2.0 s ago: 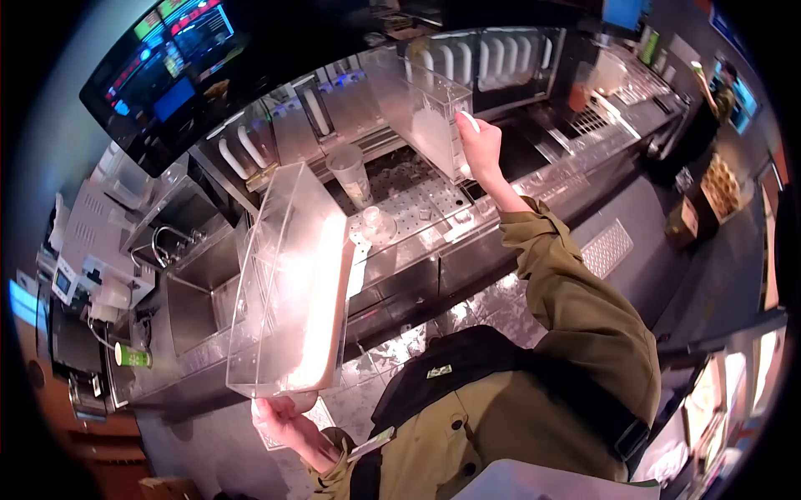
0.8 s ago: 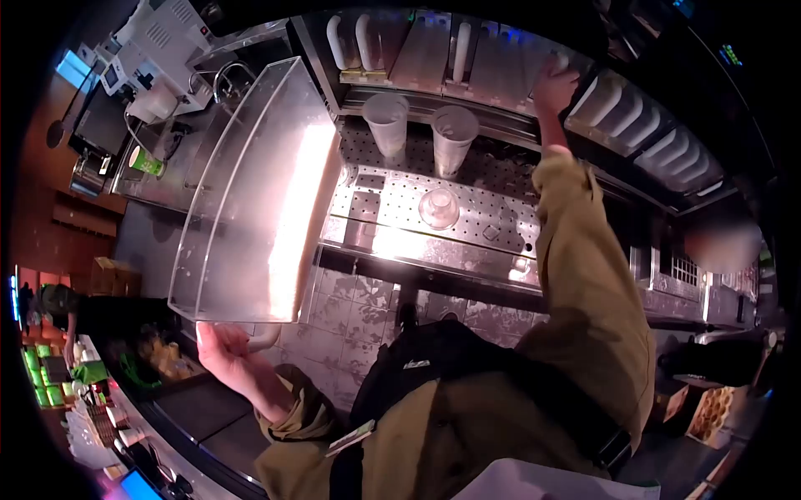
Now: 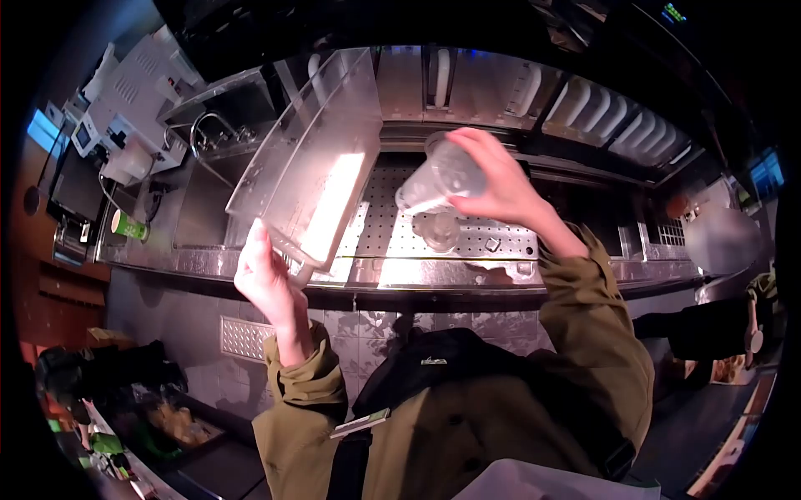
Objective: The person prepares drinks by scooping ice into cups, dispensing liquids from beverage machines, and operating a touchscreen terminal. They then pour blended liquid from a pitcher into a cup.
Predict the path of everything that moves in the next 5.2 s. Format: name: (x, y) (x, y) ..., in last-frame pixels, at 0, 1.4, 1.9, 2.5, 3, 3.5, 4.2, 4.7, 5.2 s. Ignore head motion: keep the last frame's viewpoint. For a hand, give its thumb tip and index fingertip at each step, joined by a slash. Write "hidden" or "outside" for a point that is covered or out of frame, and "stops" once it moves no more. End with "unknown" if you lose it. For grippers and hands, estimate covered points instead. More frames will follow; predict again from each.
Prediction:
clear rectangular pitcher with white liquid: (310, 165) (378, 84) (384, 77) hidden hidden hidden hidden hidden hidden
frosted plastic cup with logo: (438, 175) (497, 190) (487, 183) (498, 187) stops
clear shaker with orange tea: (680, 201) (680, 201) (680, 201) (680, 201) (694, 198) (642, 212) (482, 225) (486, 226) (497, 224)
metal ice scoop: hidden hidden hidden hidden hidden hidden (567, 212) (574, 217) (581, 222)
left hand: (261, 233)/(266, 221) (380, 55)/(365, 68) (384, 51)/(372, 66) (634, 247)/(636, 236) (703, 213)/(701, 184) (671, 219)/(662, 206) (525, 226)/(494, 207) (534, 226)/(489, 211) (540, 218)/(502, 182)
right hand: (459, 198)/(453, 136) (497, 199)/(512, 162) (485, 194)/(500, 158) (646, 234)/(650, 232) (707, 202)/(703, 197) (650, 197)/(642, 193) (577, 211)/(577, 213) (577, 231)/(578, 231) (594, 209)/(591, 210)

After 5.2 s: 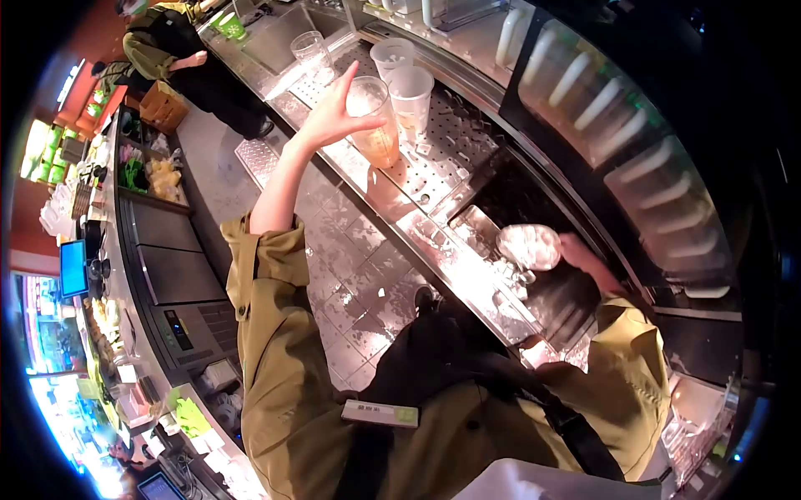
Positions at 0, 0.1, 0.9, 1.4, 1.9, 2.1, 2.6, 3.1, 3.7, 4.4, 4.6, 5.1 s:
clear shaker with orange tea: (373, 124) (374, 124) (374, 124) (374, 125) (376, 139) (373, 143) (379, 136) (364, 128) (358, 128) (356, 131) (345, 123) (327, 100)
metal ice scoop: (528, 246) (521, 219) (419, 66) (412, 83) (426, 81) (453, 128) (494, 211) (484, 234) (518, 279) (536, 240) (485, 154) (375, 62)
left hand: (378, 122)/(352, 64) (380, 122)/(354, 64) (382, 124)/(338, 57) (382, 121)/(347, 55) (375, 127)/(343, 60) (377, 126)/(344, 61) (385, 122)/(356, 70) (376, 111)/(329, 60) (373, 118)/(326, 69) (368, 119)/(320, 69) (350, 115)/(313, 63) (320, 89)/(297, 40)
right hand: (553, 246)/(551, 247) (552, 222)/(552, 225) (454, 48)/(466, 56) (454, 72)/(462, 82) (428, 104)/(434, 84) (410, 67)/(411, 50) (515, 206)/(519, 194) (502, 239)/(509, 233) (514, 261)/(518, 258) (563, 242)/(566, 241) (529, 148)/(534, 150) (408, 43)/(426, 37)

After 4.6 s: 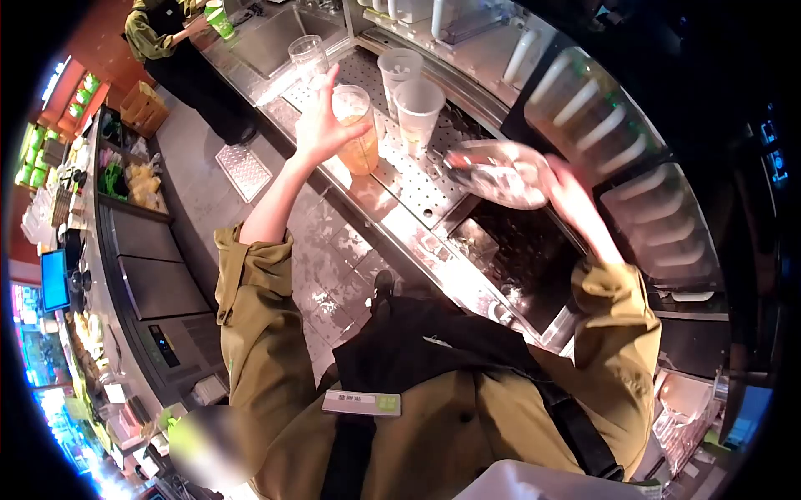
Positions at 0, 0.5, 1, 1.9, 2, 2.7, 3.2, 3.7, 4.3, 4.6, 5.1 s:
frosted plastic cup with logo: (418, 112) (418, 112) (418, 112) (670, 390) (683, 387) (694, 376) (701, 387) (698, 378) (701, 389) (700, 387) (671, 402)
clear shaker with orange tea: (354, 131) (334, 106) (326, 86) stops
metal ice scoop: (498, 172) (406, 75) hidden hidden hidden hidden hidden hidden hidden hidden hidden
left hand: (368, 124)/(334, 67) (335, 94)/(314, 40) (379, 114)/(346, 67) (678, 401)/(703, 360) (691, 399)/(715, 362) (698, 384)/(717, 368) (704, 396)/(728, 370) (703, 385)/(717, 372) (706, 396)/(726, 374) (705, 393)/(726, 371) (707, 386)/(701, 382)
right hand: (541, 170)/(544, 171) (445, 60)/(463, 57) (478, 234)/(482, 235) (693, 450)/(701, 445) (707, 460)/(715, 458) unknown

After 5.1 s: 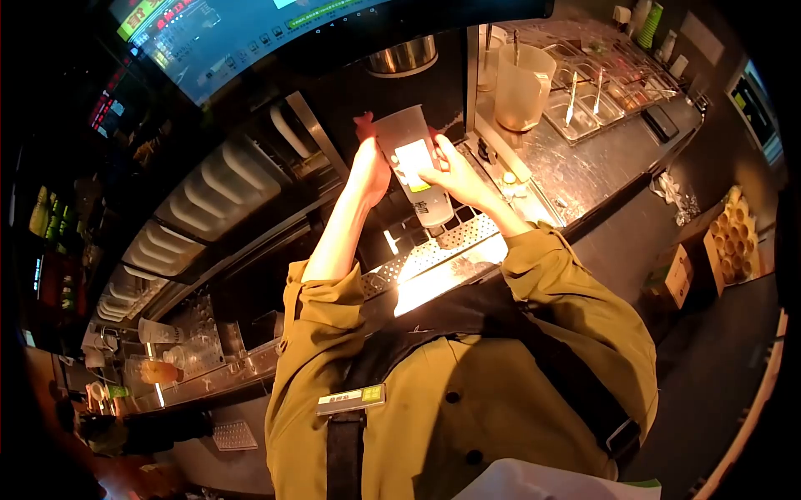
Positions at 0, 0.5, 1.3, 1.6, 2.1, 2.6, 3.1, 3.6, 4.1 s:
frosted plastic cup with logo: (416, 166) (389, 183) (374, 244) (376, 236) (392, 236) (398, 239) (406, 160) (412, 114) (414, 107)
left hand: (360, 114)/(392, 110) (364, 154)/(382, 149) (374, 226)/(411, 219) (375, 222)/(412, 215) (378, 223)/(413, 213) (372, 219)/(401, 207) (425, 140)/(379, 107) (426, 99)/(387, 65) (424, 94)/(399, 69)
right hand: (420, 172)/(426, 133) (420, 163)/(424, 136) (442, 31)/(457, 21) (408, 44)/(423, 34) outside (354, 29)/(379, 18) (424, 26)/(437, 7) outside (522, 92)/(529, 84)

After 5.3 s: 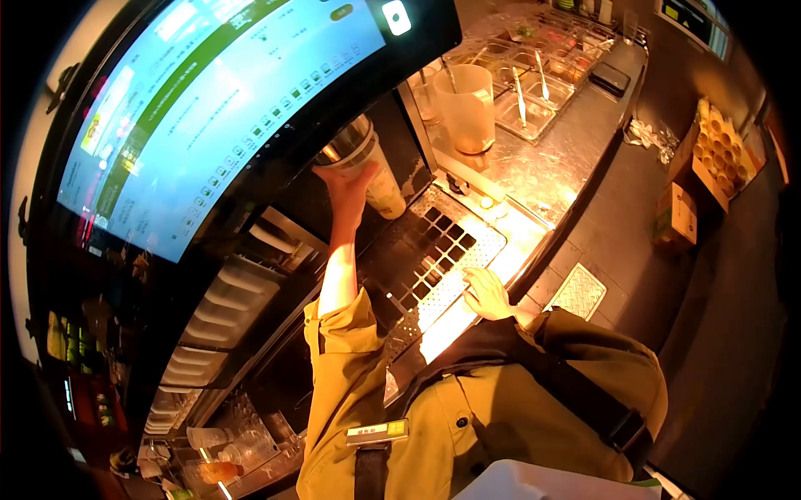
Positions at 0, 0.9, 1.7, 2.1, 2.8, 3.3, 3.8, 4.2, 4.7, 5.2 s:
frosted plastic cup with logo: (373, 177) (372, 179) (371, 183) (370, 185) (371, 180) (368, 183) (367, 184) (368, 184) (370, 183) (342, 225)
left hand: (371, 165)/(318, 159) (372, 160)/(318, 141) (372, 162)/(323, 145) (371, 158)/(320, 140) (371, 161)/(329, 147) (373, 165)/(327, 146) (374, 167)/(326, 147) (374, 166)/(327, 148) (374, 170)/(327, 151) (357, 226)/(302, 224)
right hand: (467, 294)/(467, 280) (456, 273)/(451, 258) (183, 188)/(180, 159) (277, 110)/(273, 90) (460, 297)/(455, 286) (464, 300)/(460, 286) (462, 300)/(459, 288) (463, 300)/(460, 286) (463, 300)/(460, 287) (456, 292)/(448, 283)

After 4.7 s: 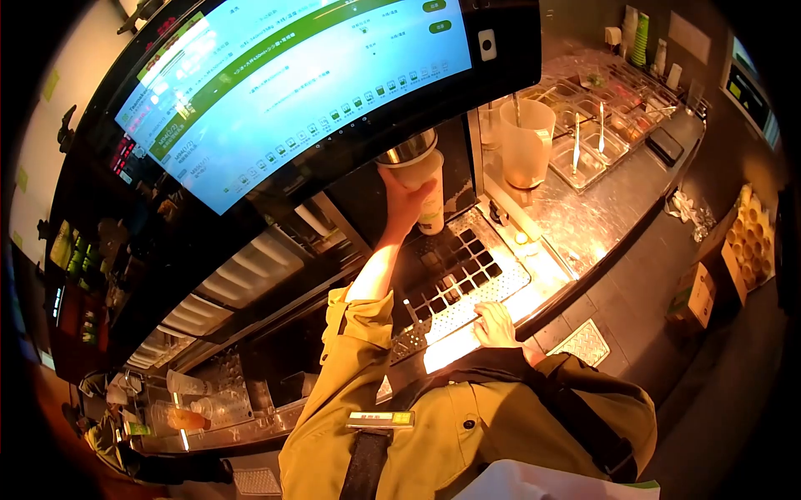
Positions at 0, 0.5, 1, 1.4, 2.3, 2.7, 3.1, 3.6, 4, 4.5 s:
frosted plastic cup with logo: (424, 191) (389, 223) (214, 393) (192, 413) (185, 413) (185, 413) (185, 413) (185, 413) (194, 412) (185, 431)
metal ice scoop: hidden hidden hidden hidden (253, 381) (196, 382) (193, 380) (205, 378) (272, 377) hidden
left hand: (433, 180)/(392, 150) (404, 229)/(350, 212) (235, 395)/(202, 401) (211, 412)/(186, 427) (168, 412)/(168, 398) (171, 413)/(172, 398) (171, 414)/(172, 399) (175, 415)/(168, 410) (207, 407)/(188, 427) (197, 428)/(182, 446)
right hand: (479, 323)/(479, 311) (474, 314)/(469, 304) (287, 386)/(284, 385) (322, 382)/(325, 381) (249, 362)/(256, 358) (189, 362)/(198, 358) (185, 359)/(193, 356) (199, 360)/(209, 357) (273, 361)/(278, 358) (213, 396)/(211, 388)

